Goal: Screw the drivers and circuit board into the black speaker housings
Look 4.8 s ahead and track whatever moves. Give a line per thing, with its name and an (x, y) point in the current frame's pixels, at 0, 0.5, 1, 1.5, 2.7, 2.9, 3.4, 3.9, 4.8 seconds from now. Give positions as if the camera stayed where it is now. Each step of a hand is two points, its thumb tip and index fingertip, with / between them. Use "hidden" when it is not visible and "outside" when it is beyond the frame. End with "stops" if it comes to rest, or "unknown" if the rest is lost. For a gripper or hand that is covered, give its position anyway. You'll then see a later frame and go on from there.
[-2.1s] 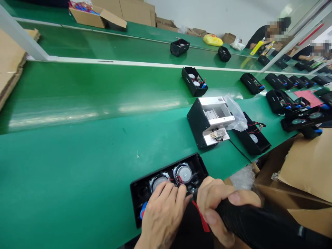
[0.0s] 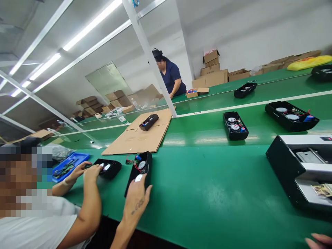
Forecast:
black speaker housing with drivers: (139, 173) (213, 212) (252, 223) (251, 221) (248, 211) (254, 213) (250, 208) (254, 210) (248, 210)
left hand: (151, 184)/(148, 174) outside/(218, 248) (216, 227)/(228, 231) (226, 228)/(227, 220) (237, 232)/(239, 209) (240, 230)/(240, 203) (241, 225)/(238, 203) (242, 226)/(238, 201) (245, 222)/(236, 201)

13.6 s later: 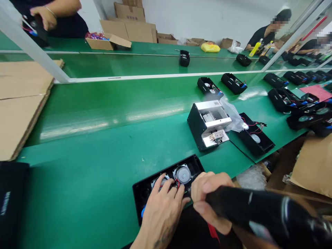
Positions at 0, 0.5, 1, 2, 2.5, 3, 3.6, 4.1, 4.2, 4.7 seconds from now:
black hanging electric screwdriver: hidden (238, 136) (232, 131) stops
black speaker housing with drivers: (169, 187) (171, 189) (171, 126) (176, 97) stops
black speaker housing with drivers: (11, 204) (11, 204) outside outside (153, 215) (197, 193) (187, 187) (185, 184) (185, 184) (188, 187)
left hand: (178, 193)/(183, 190) (127, 208)/(143, 204) (158, 145)/(161, 147) outside (184, 229)/(189, 222) (159, 210)/(164, 207) (175, 207)/(176, 197) (182, 205)/(183, 198) (183, 206)/(184, 198) (179, 192)/(169, 190)

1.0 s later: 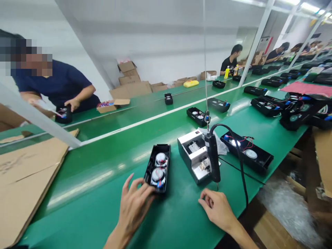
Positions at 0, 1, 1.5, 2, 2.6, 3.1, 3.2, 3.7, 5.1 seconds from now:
black speaker housing with drivers: (158, 168) (157, 142) stops
black speaker housing with drivers: outside outside outside outside (170, 243) (170, 238) (171, 238) (163, 246) (182, 242)
left hand: (152, 190)/(155, 191) outside outside outside outside outside outside outside/(168, 248) outside

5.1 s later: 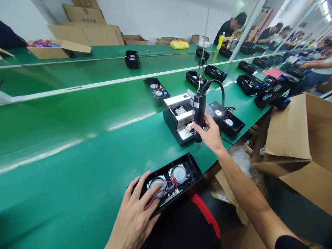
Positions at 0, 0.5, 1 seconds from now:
black hanging electric screwdriver: (199, 116) (236, 100) (221, 104)
black speaker housing with drivers: (166, 183) (163, 177) (165, 177)
left hand: (163, 208)/(160, 203) (162, 201)/(160, 197) (163, 198)/(161, 198)
right hand: (194, 127)/(199, 116) (204, 107)/(209, 101) (196, 113)/(203, 107)

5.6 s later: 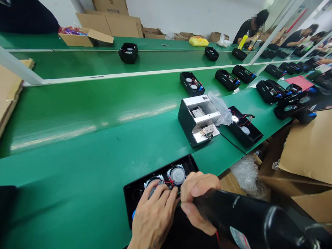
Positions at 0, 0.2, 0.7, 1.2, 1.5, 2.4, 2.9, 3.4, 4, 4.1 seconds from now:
black hanging electric screwdriver: (244, 218) (232, 171) (222, 130) (218, 126) stops
black speaker housing with drivers: (162, 188) (162, 188) (162, 186) (156, 131) (165, 84) (156, 89) stops
black speaker housing with drivers: (6, 211) (6, 211) hidden hidden hidden outside (125, 217) (171, 192) (169, 191) (168, 187)

